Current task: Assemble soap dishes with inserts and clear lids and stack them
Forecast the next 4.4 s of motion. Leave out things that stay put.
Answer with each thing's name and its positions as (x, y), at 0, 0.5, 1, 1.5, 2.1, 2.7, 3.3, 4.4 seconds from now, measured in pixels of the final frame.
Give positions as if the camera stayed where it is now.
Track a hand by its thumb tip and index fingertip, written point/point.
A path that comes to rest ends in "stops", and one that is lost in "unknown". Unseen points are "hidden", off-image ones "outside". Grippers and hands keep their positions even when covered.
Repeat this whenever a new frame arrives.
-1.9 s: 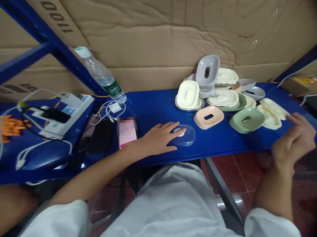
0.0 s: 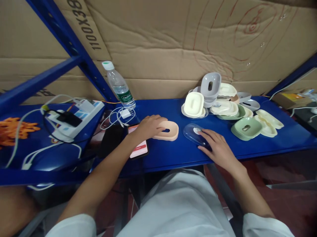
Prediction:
clear plastic lid: (196, 134) (220, 131) stops
peach slotted insert: (165, 130) (165, 129) (167, 129) (154, 99) (164, 117) (169, 127) (168, 126) (169, 123)
cream soap dish base: (194, 103) (194, 103) (193, 102) (176, 131) (167, 133) (170, 135) (170, 135) (170, 130)
cream soap dish base: (195, 114) (195, 114) (195, 114) (195, 114) (195, 114) (195, 114) (189, 111) (192, 111)
left hand: (164, 128)/(166, 122) (169, 127)/(168, 119) (169, 141)/(170, 117) (159, 108)/(148, 92) (168, 127)/(163, 107) (172, 139)/(172, 116) (170, 134)/(169, 115) (171, 131)/(167, 110)
right hand: (199, 145)/(197, 132) (214, 120)/(212, 115) (199, 107)/(203, 101) (182, 124)/(176, 120) (173, 140)/(168, 128) (176, 138)/(169, 127) (180, 124)/(179, 111) (178, 121)/(179, 109)

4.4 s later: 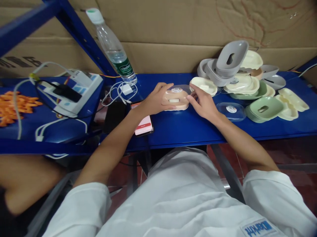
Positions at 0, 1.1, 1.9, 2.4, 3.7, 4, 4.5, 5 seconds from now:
peach slotted insert: (175, 101) (171, 99) (152, 77) stops
clear plastic lid: (179, 92) (171, 95) (152, 74) stops
cream soap dish base: (204, 86) (204, 86) (179, 105) (174, 105) (175, 105) stops
gray slotted insert: (232, 57) (232, 57) (232, 57) (232, 57) (173, 95) (174, 96) stops
clear plastic lid: hidden hidden (213, 88) (213, 88) hidden hidden (201, 92) (192, 76)
left hand: (177, 110)/(174, 85) (170, 106)/(169, 87) (172, 106)/(173, 103) (171, 106)/(170, 102) (171, 106)/(172, 96) (171, 106)/(173, 98) (170, 105)/(173, 97) (174, 109)/(172, 82)
right hand: (186, 98)/(188, 85) (179, 110)/(174, 92) (177, 116)/(168, 111) (202, 87)/(199, 81) (184, 103)/(177, 101) (182, 107)/(178, 102) (198, 99)/(198, 100) (208, 69)/(205, 84)

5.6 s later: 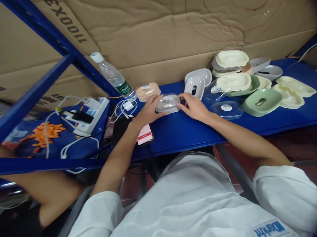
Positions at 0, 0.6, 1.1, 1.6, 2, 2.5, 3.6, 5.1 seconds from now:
gray slotted insert: (168, 105) (168, 104) (172, 93) (170, 85) stops
clear plastic lid: (167, 101) (168, 102) (172, 90) (170, 83) stops
gray slotted insert: (194, 88) (194, 88) (195, 85) (176, 104) (166, 112) (164, 111) (164, 107) (168, 106)
cream soap dish base: (234, 82) (234, 82) (234, 82) (234, 82) (234, 82) (231, 82) (212, 83) (170, 114)
left hand: (169, 113)/(164, 95) (167, 114)/(162, 93) (170, 100)/(169, 92) (162, 102)/(172, 93) (163, 115)/(164, 110) (165, 120)/(165, 110) (166, 116)/(165, 110) (169, 118)/(167, 103)
right hand: (178, 105)/(177, 98) (179, 107)/(170, 103) (184, 101)/(186, 98) (183, 113)/(174, 114) (194, 96)/(190, 91) (238, 88)/(232, 80) (213, 84)/(207, 81) (177, 112)/(174, 103)

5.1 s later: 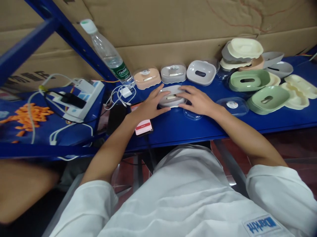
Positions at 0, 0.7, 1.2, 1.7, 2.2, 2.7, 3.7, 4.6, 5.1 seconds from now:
gray slotted insert: (171, 96) (167, 95) (160, 93) (170, 98) (169, 101) (165, 96) (152, 83) stops
clear plastic lid: (192, 113) (192, 113) (185, 95) (170, 95) (169, 98) (165, 93) (153, 81) (150, 82) (150, 82)
cream soap dish base: (172, 105) (170, 104) (165, 101) hidden hidden hidden hidden hidden hidden
gray slotted insert: (201, 72) (201, 72) (201, 72) (201, 72) (201, 72) (201, 72) (180, 95) (175, 102) (174, 101)
left hand: (171, 110)/(170, 93) (164, 108)/(160, 83) (162, 104)/(156, 83) (172, 112)/(165, 83) (170, 112)/(169, 90) (161, 107)/(161, 88) (164, 103)/(169, 95) (170, 114)/(170, 108) (170, 111)/(170, 106)
right hand: (180, 104)/(176, 94) (229, 109)/(227, 92) (188, 103)/(184, 91) (173, 106)/(169, 93) (172, 109)/(167, 94) (175, 108)/(165, 95) (191, 98)/(181, 95) (229, 83)/(226, 78) (237, 60)/(238, 52)

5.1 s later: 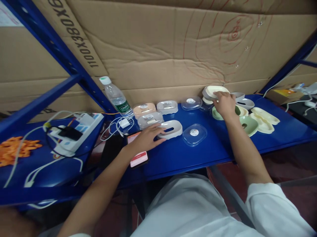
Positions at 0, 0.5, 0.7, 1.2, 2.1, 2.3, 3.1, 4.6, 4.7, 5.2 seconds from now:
clear plastic lid: (195, 134) (195, 134) (195, 134) (195, 134) (195, 134) (195, 135) (175, 129) (181, 115) (174, 117) (175, 116)
gray slotted insert: (169, 130) (158, 111) (165, 117) (170, 123) (175, 123) (175, 125) (174, 131) (181, 117) (174, 119) (175, 119)
cream soap dish base: (217, 92) (183, 114) (175, 126) (175, 130) (176, 131) (176, 133) (175, 138) hidden hidden hidden
left hand: (165, 139)/(166, 135) (157, 123)/(156, 119) (162, 128)/(162, 124) (168, 134)/(169, 128) (166, 137)/(170, 132) (167, 138)/(169, 132) (167, 137)/(170, 124) (151, 122)/(149, 123) (152, 122)/(150, 123) (158, 126)/(157, 129)
right hand: (214, 99)/(213, 94) (184, 122)/(181, 119) (176, 133)/(172, 130) (182, 126)/(178, 115) (183, 128)/(180, 125) (192, 136)/(183, 122) (179, 134)/(173, 122) (184, 122)/(183, 110) (182, 124)/(180, 111) (202, 110)/(202, 106)

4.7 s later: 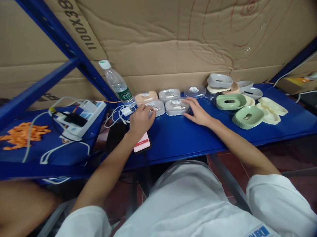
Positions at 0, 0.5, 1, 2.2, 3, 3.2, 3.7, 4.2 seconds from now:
green slotted insert: (231, 101) (231, 101) (235, 99) (172, 125) (169, 127) (169, 127) (171, 127) (176, 133)
gray slotted insert: (220, 80) (220, 80) (220, 80) (220, 80) (210, 79) (195, 90) (192, 111) (197, 116)
left hand: (154, 110)/(152, 111) (160, 114)/(159, 117) (162, 116)/(161, 119) (171, 133)/(171, 125) (164, 128)/(166, 120) (153, 111)/(155, 109) (166, 140)/(171, 131) (171, 152)/(177, 140)
right hand: (184, 113)/(183, 100) (206, 99)/(206, 95) (216, 97)/(217, 93) (212, 89)/(215, 78) (205, 92)/(211, 80) (192, 102)/(198, 91) (190, 121)/(189, 112) (215, 127)/(211, 116)

